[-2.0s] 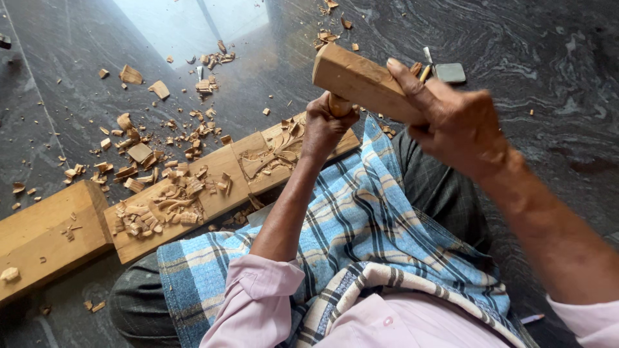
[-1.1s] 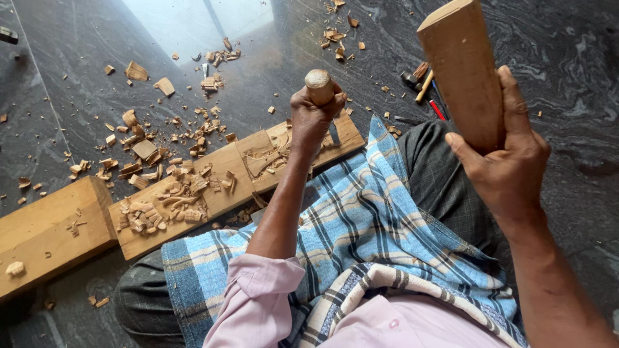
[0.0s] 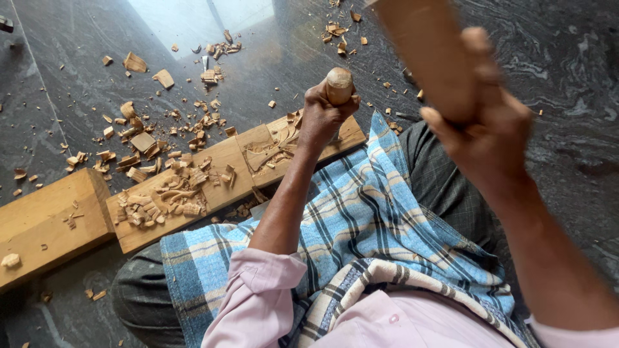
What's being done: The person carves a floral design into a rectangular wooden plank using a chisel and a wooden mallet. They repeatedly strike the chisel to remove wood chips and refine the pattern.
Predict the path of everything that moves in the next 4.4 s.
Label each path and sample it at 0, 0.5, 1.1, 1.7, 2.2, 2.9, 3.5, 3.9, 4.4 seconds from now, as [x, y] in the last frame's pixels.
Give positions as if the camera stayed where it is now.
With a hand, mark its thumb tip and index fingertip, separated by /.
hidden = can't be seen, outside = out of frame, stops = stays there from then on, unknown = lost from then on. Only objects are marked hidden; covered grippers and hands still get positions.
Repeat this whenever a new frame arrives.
wooden block mallet: [428, 50] [364, 60] [376, 60] [435, 108] [445, 102] [440, 102] [378, 65] [420, 81] [441, 96]
wooden-handled chisel: [338, 99] [333, 98] [341, 96] [291, 76] [311, 97] [317, 99] [341, 98] [325, 114] [286, 122]
wooden plank with floral carving: [301, 142] [301, 142] [301, 142] [301, 142] [301, 142] [301, 142] [301, 142] [313, 149] [313, 136]
left hand: [360, 97]/[353, 91] [356, 97]/[352, 92] [364, 103]/[359, 96] [316, 67]/[304, 55] [332, 86]/[330, 82] [338, 94]/[335, 88] [359, 104]/[356, 93] [340, 120]/[342, 96] [336, 125]/[324, 103]
right hand: [423, 108]/[460, 48] [400, 85]/[389, 50] [407, 104]/[409, 45] [416, 154]/[457, 102] [425, 149]/[452, 108] [421, 148]/[448, 108] [408, 89]/[410, 35] [417, 128]/[448, 69] [426, 140]/[458, 104]

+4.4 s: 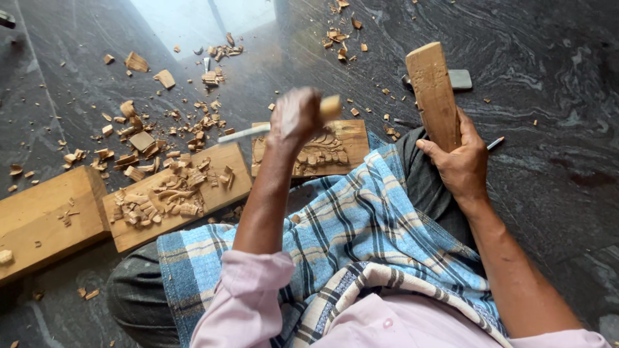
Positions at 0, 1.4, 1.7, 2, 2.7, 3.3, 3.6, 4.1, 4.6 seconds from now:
wooden block mallet: [433, 98] [436, 93] [437, 92] [438, 93] [397, 46] [436, 93] stops
wooden-handled chisel: [282, 123] [338, 83] [329, 83] [326, 83] [346, 93] [285, 103] [299, 70] [313, 90] [315, 92]
left hand: [332, 125]/[320, 104] [361, 66]/[355, 65] [353, 63]/[344, 65] [349, 61]/[340, 64] [368, 83]/[356, 81] [289, 75]/[283, 75] [318, 59]/[308, 48] [335, 73]/[331, 77] [333, 79]/[331, 75]
right hand: [418, 140]/[449, 105] [421, 135]/[443, 109] [422, 134]/[445, 108] [422, 135]/[445, 108] [414, 94]/[428, 41] [423, 136]/[460, 98] stops

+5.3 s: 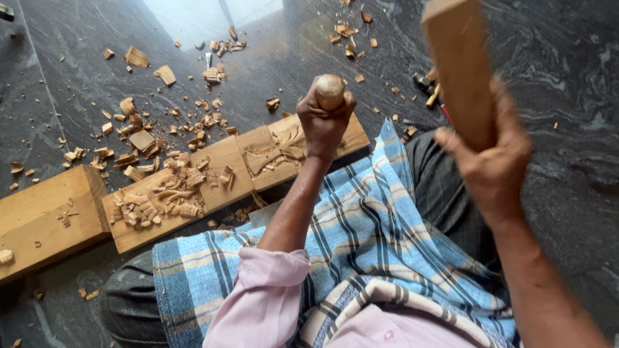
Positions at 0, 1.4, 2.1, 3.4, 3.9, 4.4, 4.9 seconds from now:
wooden block mallet: [461, 72] [448, 98] [443, 99] [372, 91] [448, 100] [447, 98] [445, 59]
wooden-handled chisel: [330, 102] [310, 94] [321, 103] [341, 106] [295, 88] [309, 102] [323, 99]
left hand: [348, 91]/[342, 85] [334, 76]/[330, 71] [341, 91]/[340, 87] [369, 108]/[365, 99] [316, 69]/[310, 67] [329, 83]/[324, 85] [344, 88]/[342, 87]
right hand: [432, 132]/[477, 87] [427, 147]/[468, 106] [424, 146]/[468, 104] [404, 123]/[408, 65] [431, 147]/[476, 106] [429, 144]/[473, 105] [424, 127]/[474, 70]

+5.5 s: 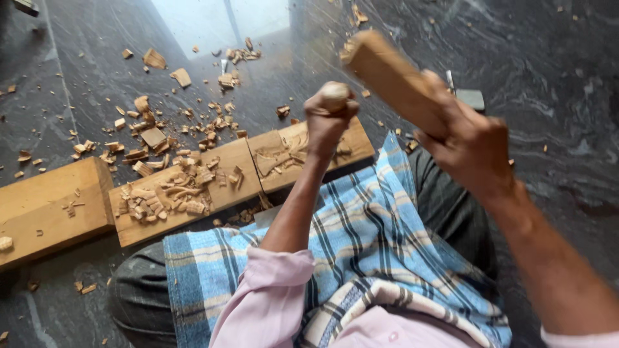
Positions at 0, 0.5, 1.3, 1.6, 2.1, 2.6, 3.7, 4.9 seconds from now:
wooden block mallet: [399, 85] [444, 112] [353, 90] [394, 90] [439, 121] [438, 119] [375, 96] [440, 123]
wooden-handled chisel: [334, 104] [317, 102] [325, 113] [329, 110] [316, 99] [314, 109] [343, 114] [295, 111]
left hand: [354, 99]/[353, 92] [336, 80]/[332, 83] [345, 102]/[345, 100] [355, 101]/[350, 98] [339, 81]/[331, 80] [330, 91]/[327, 91] [361, 112]/[355, 101] [312, 84]/[307, 82]
right hand: [415, 139]/[437, 80] [427, 158]/[469, 120] [391, 117]/[390, 69] [408, 139]/[429, 82] [425, 164]/[466, 125] [423, 164]/[465, 125] [393, 145]/[420, 86] [429, 165]/[468, 128]

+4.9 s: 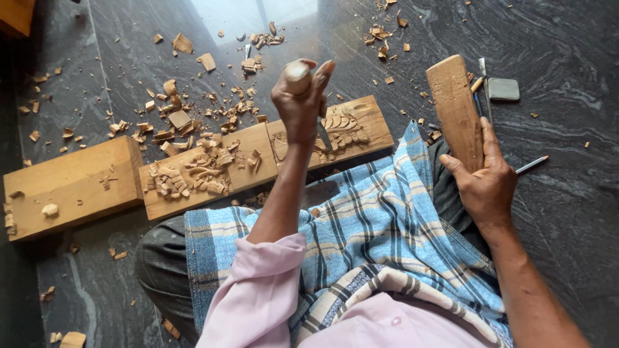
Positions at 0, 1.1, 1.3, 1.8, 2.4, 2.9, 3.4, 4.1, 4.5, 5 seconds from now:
wooden block mallet: [457, 113] [454, 113] [453, 113] [451, 111] [407, 38] [369, 57] [341, 71] [449, 99] [449, 100] [496, 68]
wooden-handled chisel: [307, 97] [320, 92] [321, 93] [322, 93] [330, 96] [331, 93] [322, 95] [317, 98] [321, 97] [322, 96]
left hand: [324, 69]/[319, 68] [343, 69]/[338, 77] [344, 68]/[340, 79] [343, 72]/[339, 75] [347, 82]/[342, 84] [348, 81]/[343, 81] [346, 82]/[343, 80] [339, 74]/[332, 78] [342, 74]/[336, 79] [345, 76]/[340, 81]
right hand: [442, 156]/[486, 119] [442, 156]/[485, 117] [442, 156]/[484, 117] [440, 155]/[482, 115] [397, 85]/[421, 56] [389, 70]/[402, 36] [386, 106]/[397, 67] [435, 145]/[477, 106] [434, 145]/[477, 106] [443, 124]/[486, 97]

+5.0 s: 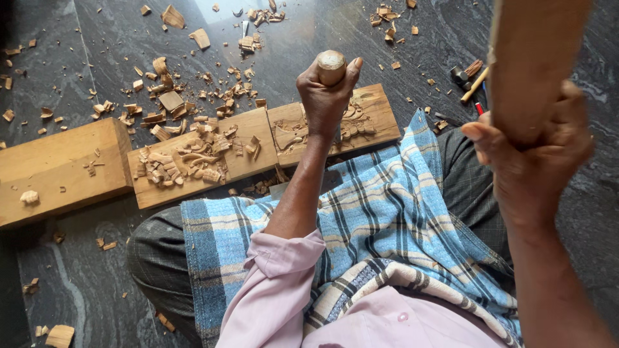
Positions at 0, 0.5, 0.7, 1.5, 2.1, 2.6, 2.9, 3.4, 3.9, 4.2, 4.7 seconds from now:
wooden block mallet: [534, 58] [422, 37] [373, 31] [455, 42] [533, 57] [461, 52] [470, 51] [406, 73] [472, 89] [473, 85] [483, 59]
wooden-handled chisel: [332, 83] [337, 83] [338, 83] [307, 83] [332, 93] [348, 92] [350, 94] [350, 95] [318, 95] [323, 93] [332, 93]
left hand: [357, 62]/[351, 68] [356, 72]/[352, 73] [358, 71]/[353, 72] [326, 62]/[329, 60] [351, 74]/[349, 73] [373, 75]/[363, 76] [372, 75]/[363, 78] [375, 84]/[365, 78] [337, 70]/[333, 67] [340, 70]/[336, 69] [353, 77]/[349, 76]
right hand: [470, 118]/[518, 89] [415, 94]/[456, 20] [400, 77]/[405, 18] [433, 99]/[500, 36] [483, 108]/[581, 45] [438, 114]/[516, 48] [441, 107]/[517, 40] [413, 129]/[448, 62] [455, 149]/[513, 88] [454, 148]/[514, 85] [451, 124]/[537, 57]

